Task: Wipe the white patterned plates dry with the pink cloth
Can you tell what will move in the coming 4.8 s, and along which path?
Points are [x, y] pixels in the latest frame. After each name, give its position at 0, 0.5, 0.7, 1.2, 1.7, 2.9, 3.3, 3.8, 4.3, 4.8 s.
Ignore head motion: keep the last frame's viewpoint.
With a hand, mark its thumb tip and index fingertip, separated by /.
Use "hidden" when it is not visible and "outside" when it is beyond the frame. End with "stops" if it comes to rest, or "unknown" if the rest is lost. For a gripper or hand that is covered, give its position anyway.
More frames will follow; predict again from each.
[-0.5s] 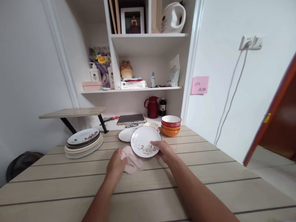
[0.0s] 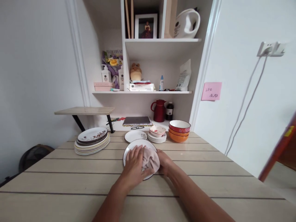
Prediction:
white floral patterned plate: [141, 158] [145, 153] [143, 155] [140, 156] [141, 156] [143, 157] [146, 162] [145, 158] [146, 160] [148, 161]
pink cloth: [149, 160] [150, 152] [148, 154] [144, 155] [142, 159] [149, 151] [139, 150] [141, 166] [151, 146] [138, 148]
left hand: [153, 169]/[148, 149] [126, 143]/[133, 142] [133, 146]/[143, 146] [136, 151]/[141, 149] [134, 148]/[143, 148] [131, 149]/[143, 147] [132, 148]/[146, 148] [130, 148]/[146, 149] [131, 148]/[146, 148] [132, 147]/[149, 149]
right hand: [147, 154]/[144, 153] [149, 148]/[145, 150] [149, 149]/[145, 151] [150, 146]/[151, 137] [146, 163]/[142, 158] [153, 155]/[149, 152] [143, 154]/[136, 151] [150, 169]/[140, 169] [157, 149]/[150, 144] [139, 156]/[137, 151]

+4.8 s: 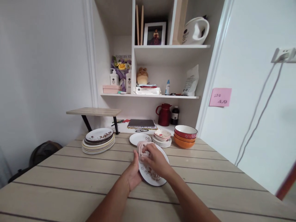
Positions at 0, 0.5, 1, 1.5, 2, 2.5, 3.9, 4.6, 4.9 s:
pink cloth: [143, 151] [150, 169] [151, 171] [160, 162] [151, 149] [151, 171] [164, 159] [147, 155] [149, 172]
right hand: [144, 159]/[143, 153] [156, 178]/[151, 173] [158, 182]/[153, 174] [164, 166]/[160, 160] [153, 155]/[150, 149] [153, 175]/[148, 169] [165, 160]/[164, 154] [148, 166]/[144, 158] [155, 183]/[147, 173]

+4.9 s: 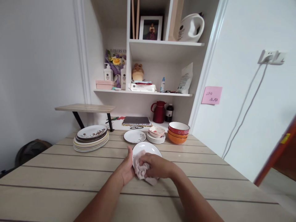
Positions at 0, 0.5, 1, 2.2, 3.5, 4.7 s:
pink cloth: [142, 168] [154, 149] [141, 163] [151, 146] [142, 167] [154, 138]
right hand: [148, 178]/[141, 169] [158, 152]/[157, 146] [145, 172]/[139, 164] [152, 155]/[152, 147] [143, 173]/[140, 164] [157, 144]/[155, 137]

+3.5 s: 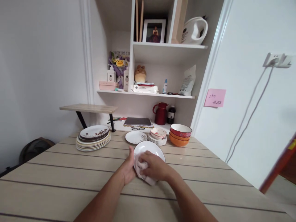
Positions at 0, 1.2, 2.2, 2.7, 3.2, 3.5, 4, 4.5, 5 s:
white floral patterned plate: [149, 160] [149, 164] [149, 165] [150, 167] [149, 164] [148, 162] [146, 159] [141, 156] [148, 163]
pink cloth: [143, 168] [156, 140] [161, 175] [142, 152] [142, 150] [156, 142] [155, 142] [147, 155] [144, 151]
left hand: [133, 146]/[148, 150] [136, 147]/[148, 150] [134, 147]/[149, 151] [136, 147]/[150, 150] [135, 147]/[147, 147] [138, 148]/[146, 150] [137, 150]/[141, 148] [133, 147]/[139, 147] [133, 146]/[146, 147]
right hand: [144, 175]/[141, 166] [158, 145]/[156, 138] [161, 171]/[156, 168] [145, 151]/[142, 146] [150, 155]/[139, 146] [155, 149]/[156, 145] [156, 150]/[154, 138] [152, 167]/[148, 154] [148, 151]/[146, 144]

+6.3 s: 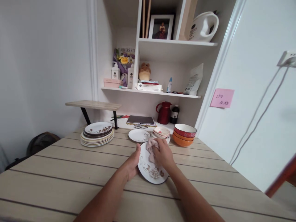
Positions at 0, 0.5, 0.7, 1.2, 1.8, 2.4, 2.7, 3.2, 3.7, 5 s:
white floral patterned plate: [153, 163] [153, 162] [151, 160] [151, 162] [149, 158] [150, 158] [147, 156] [153, 162] [151, 161] [148, 159]
pink cloth: [152, 149] [147, 171] [157, 175] [146, 151] [161, 160] [142, 159] [156, 162] [153, 147] [148, 146] [156, 153]
left hand: [140, 144]/[152, 147] [136, 144]/[152, 150] [136, 144]/[150, 148] [140, 144]/[149, 144] [137, 144]/[147, 146] [134, 143]/[146, 144] [135, 143]/[146, 146] [141, 144]/[150, 146] [138, 144]/[148, 145] [137, 145]/[147, 147]
right hand: [156, 148]/[153, 142] [148, 172]/[140, 166] [161, 178]/[151, 174] [149, 149]/[145, 144] [164, 158]/[159, 153] [142, 163]/[138, 156] [162, 163]/[153, 160] [156, 149]/[152, 140] [153, 151]/[148, 146] [156, 153]/[157, 152]

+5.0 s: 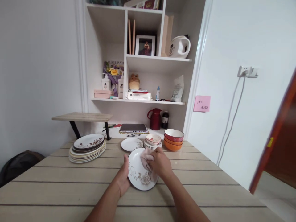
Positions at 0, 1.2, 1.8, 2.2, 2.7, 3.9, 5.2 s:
white floral patterned plate: [142, 169] [142, 169] [146, 171] [145, 173] [146, 175] [145, 176] [144, 172]
pink cloth: [149, 162] [153, 175] [135, 166] [155, 166] [137, 159] [137, 159] [149, 168]
right hand: [150, 162]/[150, 161] [158, 176]/[150, 175] [139, 171]/[134, 166] [162, 168]/[155, 165] [142, 162]/[138, 158] [142, 161]/[136, 157] [154, 168]/[149, 169]

